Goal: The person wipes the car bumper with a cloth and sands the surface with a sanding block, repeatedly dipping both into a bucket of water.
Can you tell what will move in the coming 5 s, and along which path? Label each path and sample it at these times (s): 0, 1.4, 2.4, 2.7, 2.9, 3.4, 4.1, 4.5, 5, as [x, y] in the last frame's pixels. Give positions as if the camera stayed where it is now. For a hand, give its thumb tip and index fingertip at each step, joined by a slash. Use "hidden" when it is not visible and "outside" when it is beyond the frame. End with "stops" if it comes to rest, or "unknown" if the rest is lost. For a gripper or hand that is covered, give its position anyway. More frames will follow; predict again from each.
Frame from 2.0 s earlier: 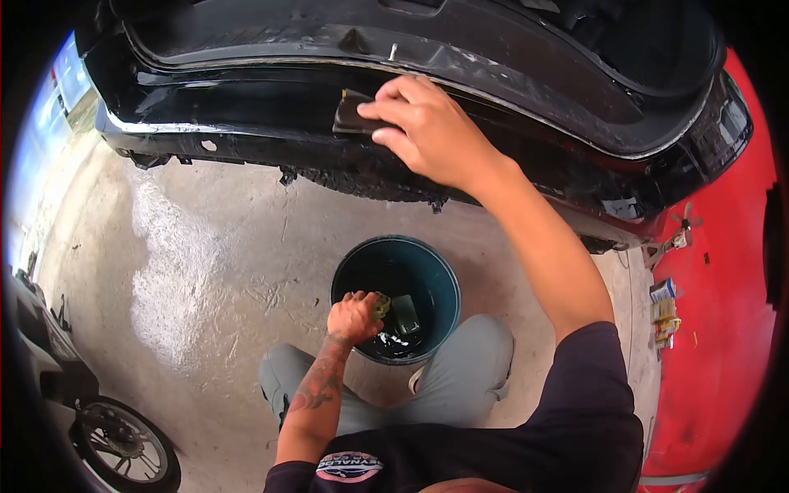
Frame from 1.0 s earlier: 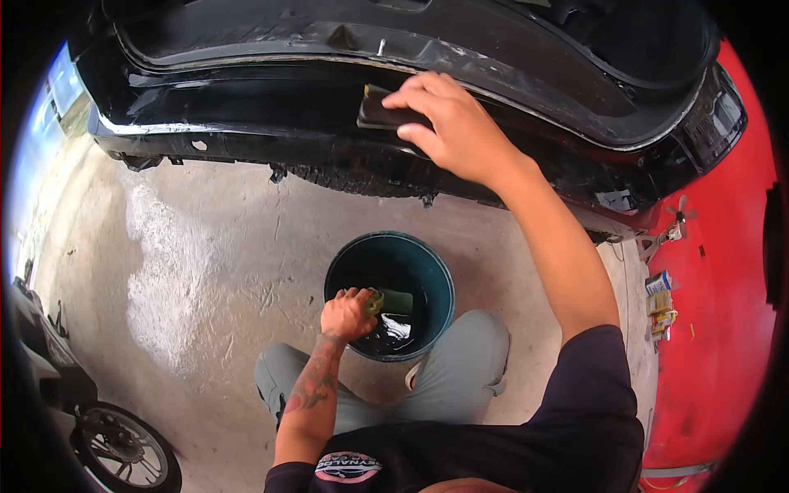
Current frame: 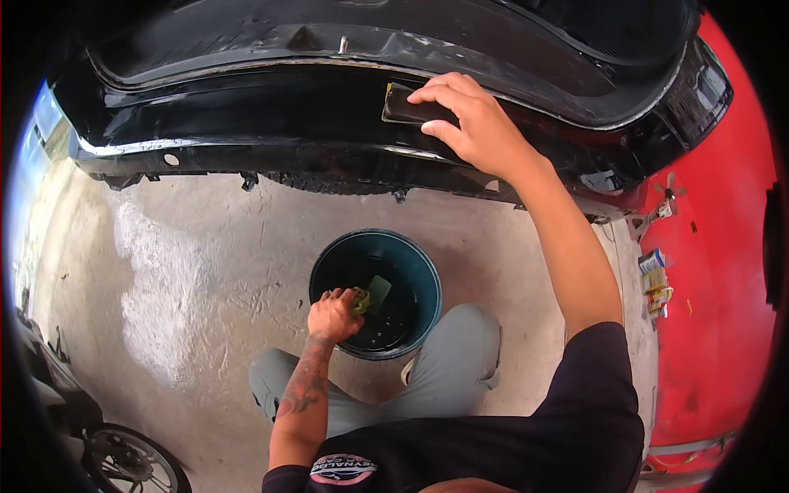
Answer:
black sanding block with yellow edge: [407, 107] [464, 133] [374, 99] [340, 108] [322, 109] [289, 126] [274, 111] [273, 122] [285, 108]
right hand: [432, 131]/[417, 104] [490, 140]/[470, 121] [392, 112]/[378, 91] [362, 121]/[345, 99] [343, 118]/[326, 100] [309, 131]/[292, 113] [296, 121]/[281, 101] [299, 136]/[279, 113] [310, 119]/[289, 97]

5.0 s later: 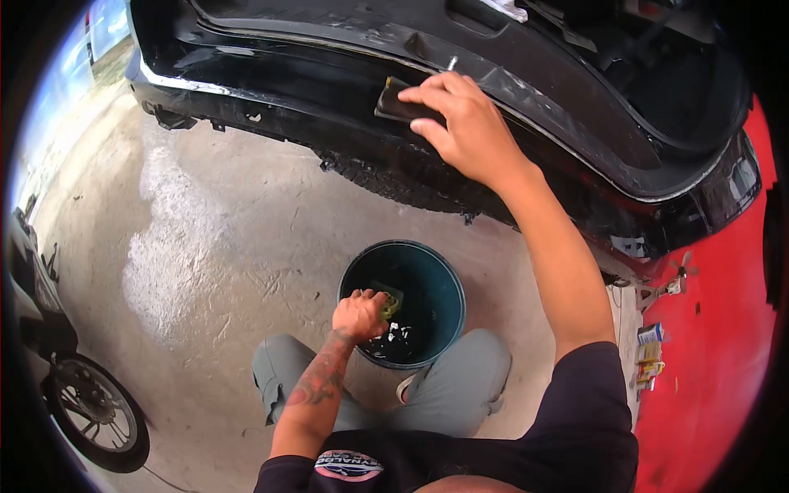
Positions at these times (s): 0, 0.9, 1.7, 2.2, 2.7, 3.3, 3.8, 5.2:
black sanding block with yellow edge: [399, 105] [466, 127] [515, 157] [546, 187] [549, 167] [441, 113] [541, 166] [479, 141]
right hand: [420, 124]/[406, 96] [467, 138]/[462, 111] [514, 167]/[513, 139] [542, 200]/[540, 170] [558, 184]/[541, 156] [462, 125]/[438, 98] [558, 185]/[544, 158] [498, 158]/[487, 135]

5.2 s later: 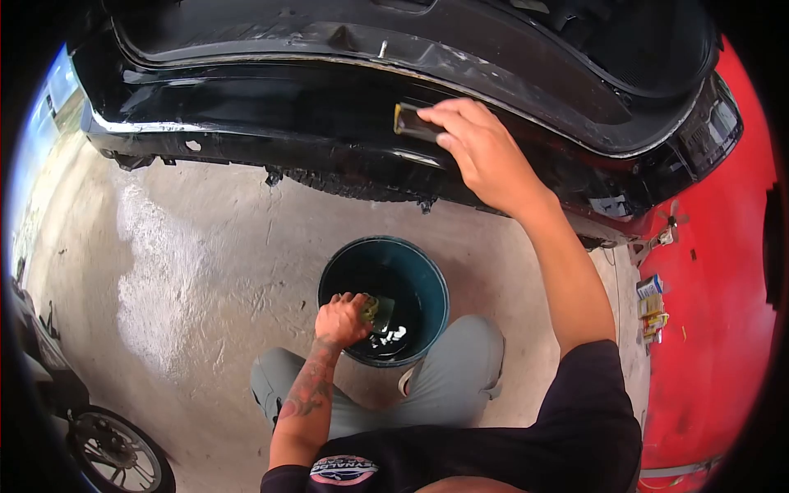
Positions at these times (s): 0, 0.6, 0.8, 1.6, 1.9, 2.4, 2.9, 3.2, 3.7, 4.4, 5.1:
black sanding block with yellow edge: [418, 124] [377, 107] [361, 103] [324, 92] [318, 113] [314, 97] [306, 114] [307, 101] [306, 107] [328, 124] [412, 127]
right hand: [442, 138]/[425, 117] [399, 119]/[384, 99] [384, 112]/[368, 93] [345, 101]/[332, 85] [341, 118]/[325, 100] [328, 99]/[316, 82] [328, 126]/[312, 106] [329, 113]/[316, 94] [328, 122]/[313, 99] [355, 139]/[337, 114] [438, 146]/[423, 118]

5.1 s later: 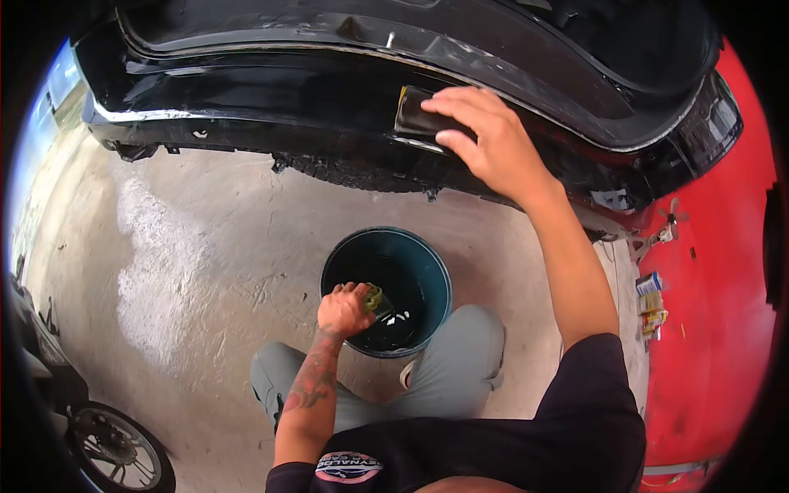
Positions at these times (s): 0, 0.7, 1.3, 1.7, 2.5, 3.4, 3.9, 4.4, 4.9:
black sanding block with yellow edge: [420, 115] [482, 133] [489, 144] [496, 163] [480, 116] [471, 124] [451, 118] [418, 97] [394, 111]
right hand: [445, 134]/[431, 106] [502, 157]/[491, 126] [511, 166]/[500, 138] [522, 182]/[507, 155] [503, 133]/[488, 112] [493, 135]/[480, 118] [474, 134]/[462, 115] [442, 111]/[428, 94] [419, 121]/[404, 104]

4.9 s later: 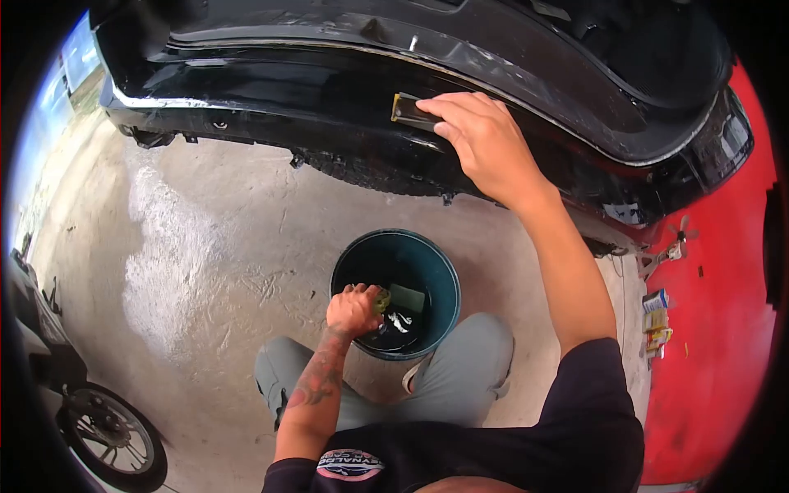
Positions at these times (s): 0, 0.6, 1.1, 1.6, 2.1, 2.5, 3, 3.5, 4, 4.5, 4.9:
black sanding block with yellow edge: [415, 113] [370, 80] [350, 95] [338, 85] [334, 83] [330, 91] [327, 90] [346, 89] [373, 109] [411, 98] [436, 113]
right hand: [440, 125]/[426, 106] [389, 88]/[378, 74] [372, 100]/[357, 85] [356, 89]/[346, 75] [352, 99]/[340, 80] [351, 106]/[337, 86] [349, 107]/[334, 87] [367, 107]/[354, 86] [399, 127]/[383, 102] [434, 121]/[421, 96] [456, 137]/[448, 108]

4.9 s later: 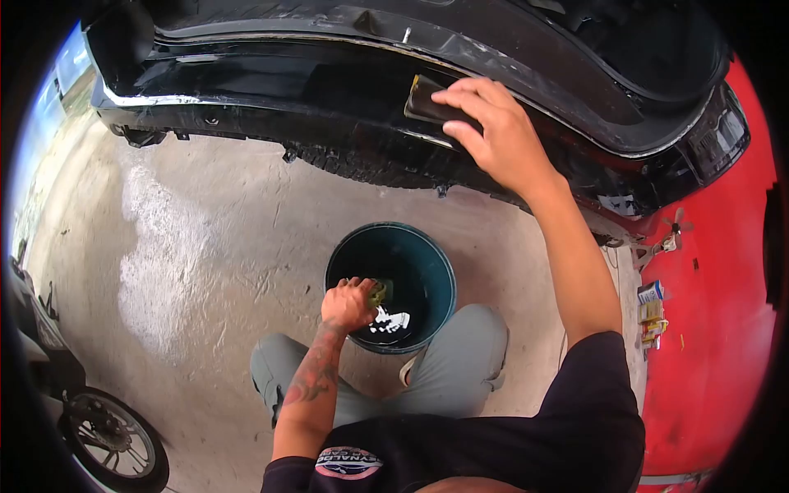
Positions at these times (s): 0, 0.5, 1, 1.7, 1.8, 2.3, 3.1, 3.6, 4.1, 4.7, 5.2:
black sanding block with yellow edge: [430, 105] [457, 118] [544, 139] [501, 150] [497, 141] [469, 104] [430, 89] [412, 93] [398, 92] [388, 89] [370, 82]
right hand: [451, 129]/[442, 100] [479, 143]/[469, 118] [559, 159]/[550, 132] [524, 169]/[509, 144] [518, 159]/[503, 134] [491, 124]/[477, 101] [450, 104]/[436, 83] [440, 107]/[422, 85] [427, 104]/[406, 82] [410, 97]/[392, 77] [391, 90]/[377, 71]

